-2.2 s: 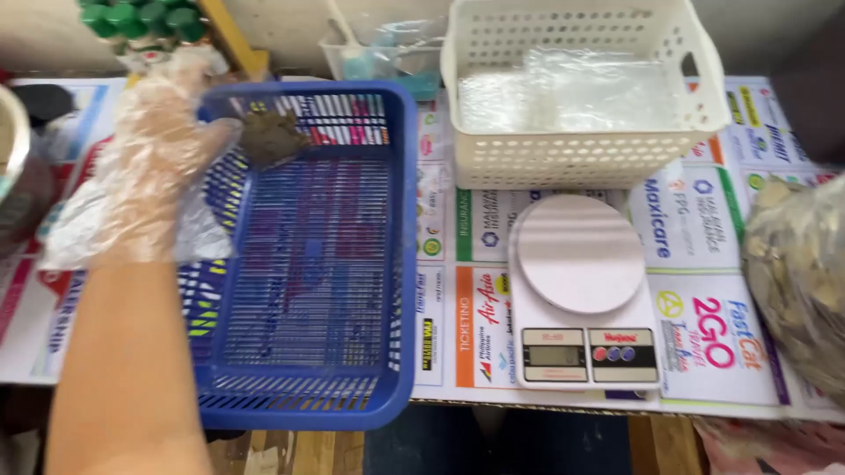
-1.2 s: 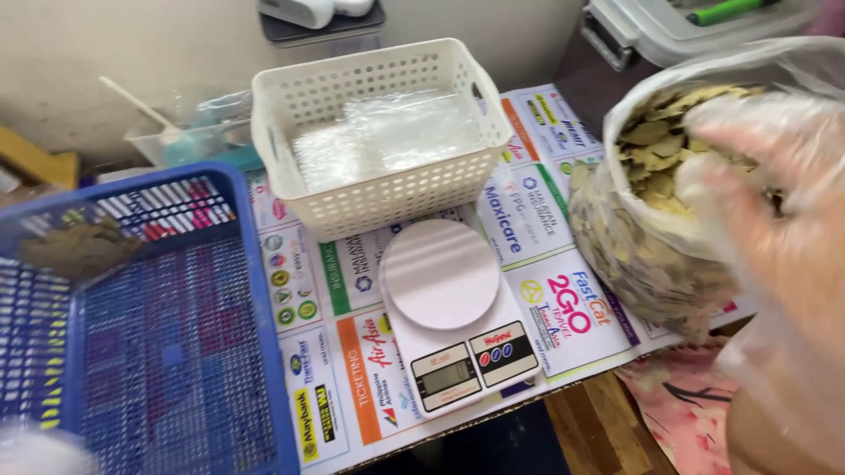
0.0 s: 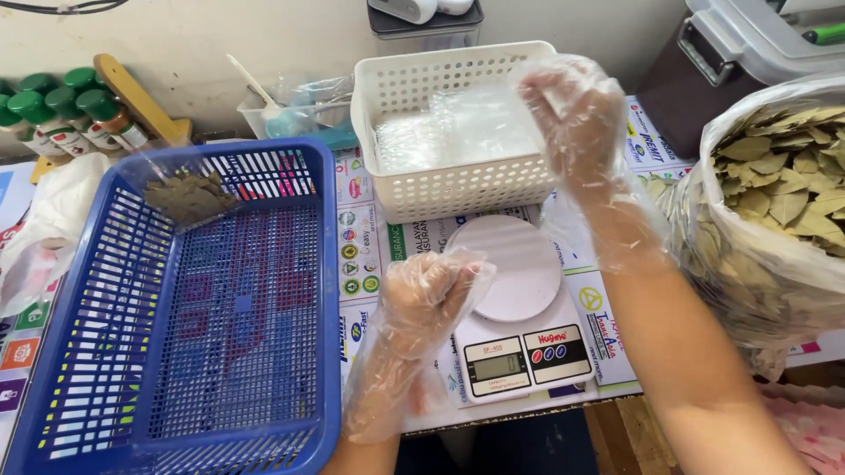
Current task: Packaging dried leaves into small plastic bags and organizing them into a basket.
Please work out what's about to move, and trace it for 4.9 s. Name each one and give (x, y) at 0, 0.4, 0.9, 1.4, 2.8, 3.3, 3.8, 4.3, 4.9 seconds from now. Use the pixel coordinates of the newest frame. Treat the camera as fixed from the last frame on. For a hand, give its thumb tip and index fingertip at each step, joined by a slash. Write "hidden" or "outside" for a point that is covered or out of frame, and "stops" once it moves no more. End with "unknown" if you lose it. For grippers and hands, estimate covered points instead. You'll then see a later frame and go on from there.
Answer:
small clear plastic bag: (491, 119) (523, 227) (529, 277) (536, 288) (539, 357) (532, 346) (548, 332) (539, 343) (550, 318)
left hand: (474, 266)/(468, 266) (498, 232)/(477, 185) (505, 251)/(512, 256) (541, 291)/(513, 297) (512, 319)/(508, 301) (534, 344)/(530, 303) (552, 391)/(545, 272) (545, 403)/(537, 278) (510, 324)/(512, 289)
right hand: (522, 83)/(528, 79) (548, 232)/(548, 229) (566, 275)/(550, 295) (546, 306)/(566, 258) (575, 322)/(578, 307) (558, 379)/(512, 361) (576, 335)/(544, 324) (573, 381)/(560, 342) (597, 320)/(591, 305)

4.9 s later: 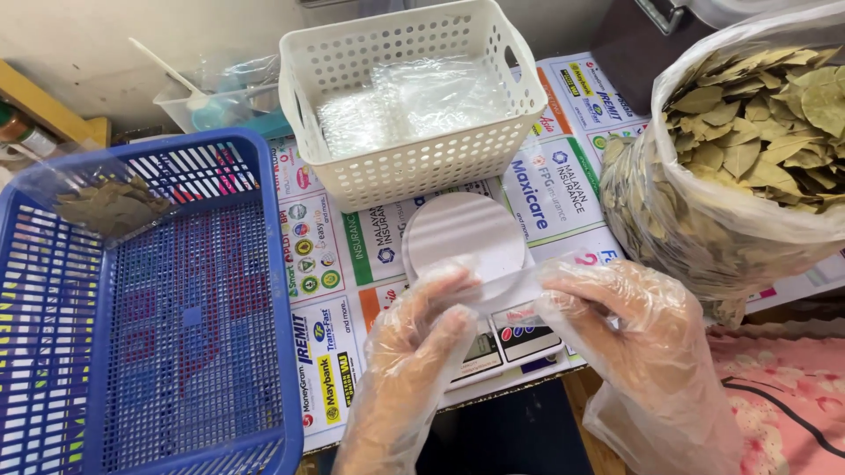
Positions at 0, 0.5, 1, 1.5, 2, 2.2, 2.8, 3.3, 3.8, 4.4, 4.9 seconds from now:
small clear plastic bag: (507, 301) (510, 306) (516, 295) (518, 300) (527, 309) (521, 304) (532, 308) (635, 248) (636, 254) (598, 253) (616, 260)
single narrow dried bay leaf: hidden hidden hidden hidden hidden hidden (769, 111) outside (678, 251) (604, 277) (601, 279)
left hand: (466, 312)/(468, 274) (473, 303)/(483, 275) (490, 298)/(493, 268) (487, 295)/(490, 283) (479, 299)/(483, 290) (468, 292)/(475, 289) (480, 291)/(484, 287) (574, 242)/(575, 231) (592, 243)/(595, 231) (552, 242)/(561, 242) (547, 251)/(554, 240)
right hand: (555, 298)/(548, 283) (548, 323)/(538, 289) (544, 327)/(532, 310) (680, 332)/(657, 289) (798, 132)/(809, 106) outside (751, 117)/(779, 88) outside (745, 253)/(729, 207) (678, 277)/(665, 251) (802, 133)/(820, 89)

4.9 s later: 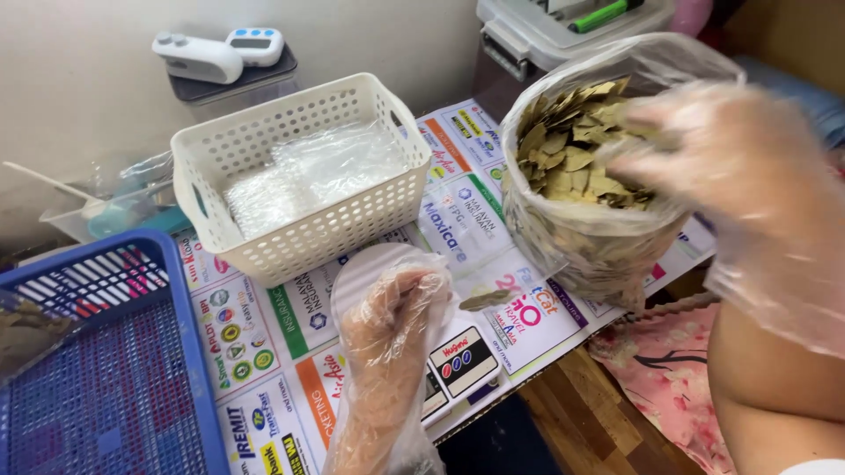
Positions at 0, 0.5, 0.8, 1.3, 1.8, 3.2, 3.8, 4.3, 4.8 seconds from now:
small clear plastic bag: (494, 280) (495, 275) (495, 259) (496, 258) (500, 264) (468, 260) (482, 262) (478, 265) (477, 281)
single narrow dried bay leaf: (486, 300) (490, 298) (495, 280) (494, 279) (501, 283) (479, 293) hidden hidden hidden
small bunch of broad dried bay leaves: hidden (622, 112) (636, 113) (695, 83) (541, 231) (471, 258) (484, 266) (478, 270) (475, 292)
bunch of long dried bay leaves: hidden hidden hidden hidden hidden hidden (665, 77) (577, 174) (536, 229)
left hand: (436, 285)/(440, 274) (442, 269)/(451, 272) (441, 252)/(448, 252) (434, 248)/(443, 249) (445, 261)/(453, 257) (417, 265)/(423, 268) (428, 250)/(430, 256) (427, 258)/(431, 259) (422, 265)/(428, 264)
right hand: (614, 146)/(618, 110) (646, 110)/(644, 95) (657, 88)/(679, 87) (728, 72)/(749, 59) (576, 217)/(569, 192) (618, 133)/(616, 94) (655, 64)/(654, 49) (565, 193)/(551, 141) (532, 247)/(530, 209)

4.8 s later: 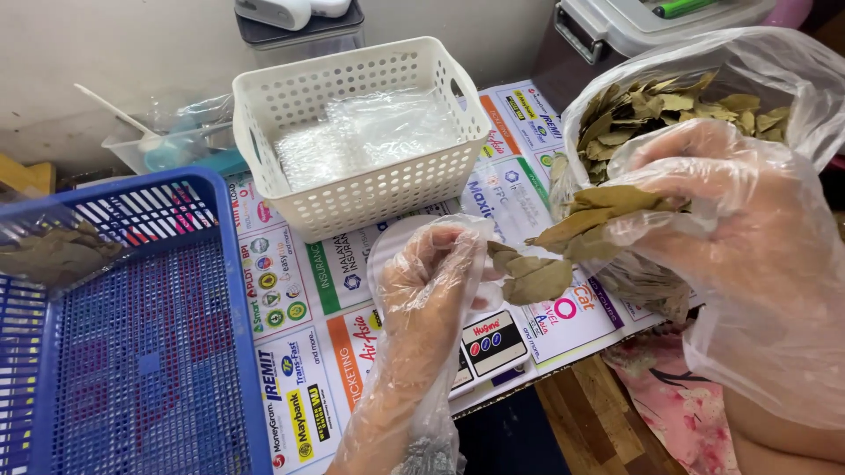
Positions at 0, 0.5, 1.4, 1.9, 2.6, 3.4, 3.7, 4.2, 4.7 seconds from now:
small clear plastic bag: (528, 268) (541, 254) (495, 297) (493, 291) (419, 273) stops
bunch of long dried bay leaves: (601, 222) (552, 245) (496, 296) (494, 293) (419, 273) stops
left hand: (481, 242)/(485, 242) (486, 251)/(489, 249) (478, 297)/(487, 281) (464, 293)/(465, 293) (335, 262)/(328, 251) (356, 288)/(341, 275) (367, 291)/(345, 274) (368, 297)/(351, 276) (368, 298)/(357, 285)
right hand: (604, 239)/(606, 199) (600, 243)/(595, 211) (522, 293)/(499, 269) (504, 255)/(495, 237) (501, 237)/(505, 234) (518, 259)/(514, 246) (690, 170)/(679, 157) (660, 96)/(656, 97) (598, 123)/(586, 98)

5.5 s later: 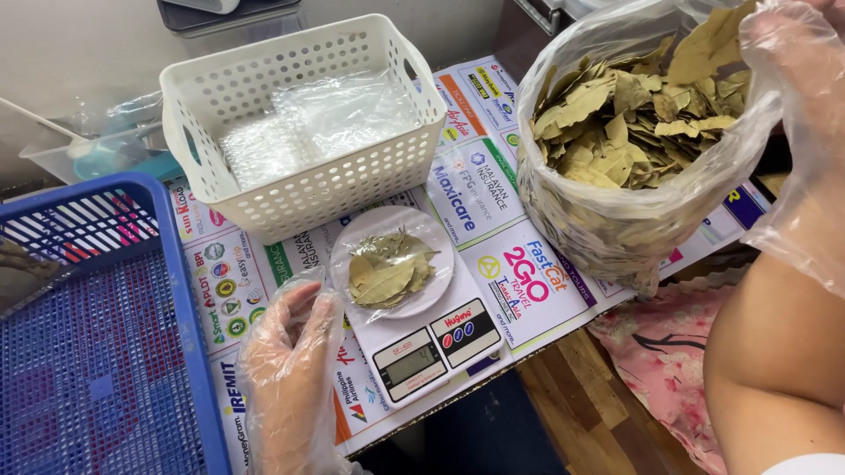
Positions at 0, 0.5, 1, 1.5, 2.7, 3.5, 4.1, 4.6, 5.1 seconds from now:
small clear plastic bag: (389, 269) (388, 266) (387, 266) (390, 265) (379, 271) (371, 268) (377, 328) (374, 338) (387, 346)
pinch of pale dried bay leaves: (710, 42) (516, 252) (445, 236) (401, 263) (380, 273) hidden hidden hidden hidden
left hand: (331, 299)/(326, 285) (360, 296)/(327, 266) (377, 297)/(341, 269) (372, 297)/(341, 271) (297, 298)/(296, 292) (356, 307)/(359, 291) (389, 369)/(343, 290) (335, 352)/(356, 332) (361, 358)/(381, 342)
right hand: (750, 37)/(764, 12) (560, 228)/(562, 221) (466, 223)/(467, 227) (427, 245)/(431, 232) (476, 233)/(476, 216) (417, 260)/(423, 250) (445, 329)/(416, 336) (424, 373)/(402, 330) (424, 395)/(393, 357)

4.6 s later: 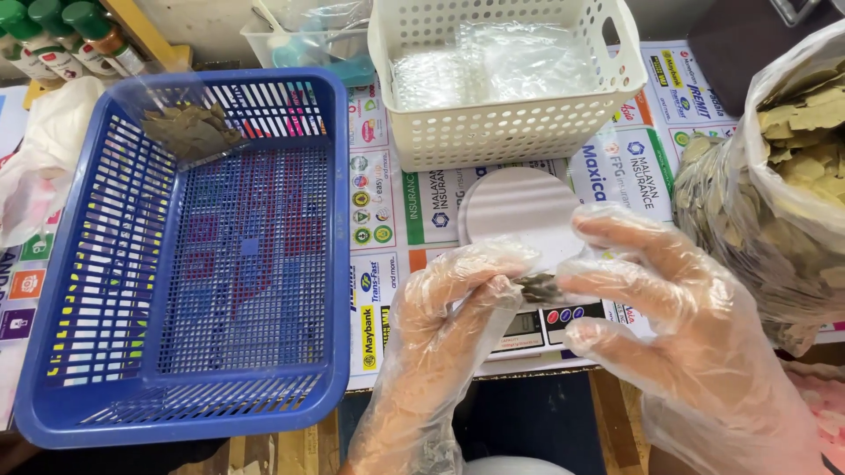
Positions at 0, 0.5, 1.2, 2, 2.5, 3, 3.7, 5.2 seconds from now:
small clear plastic bag: (539, 282) (547, 295) (559, 347) (531, 409) (215, 128) (235, 117) (234, 125) (245, 117)
left hand: (506, 280)/(526, 270) (531, 295)/(547, 288) (549, 332)/(569, 318) (489, 393)/(506, 365) (207, 111)/(208, 100) (193, 110)/(190, 84) (162, 100)/(178, 113) (281, 301)/(300, 267)
right hand: (566, 334)/(554, 286) (555, 355)/(530, 309) (603, 318)/(598, 298) (624, 383)/(589, 355) unknown

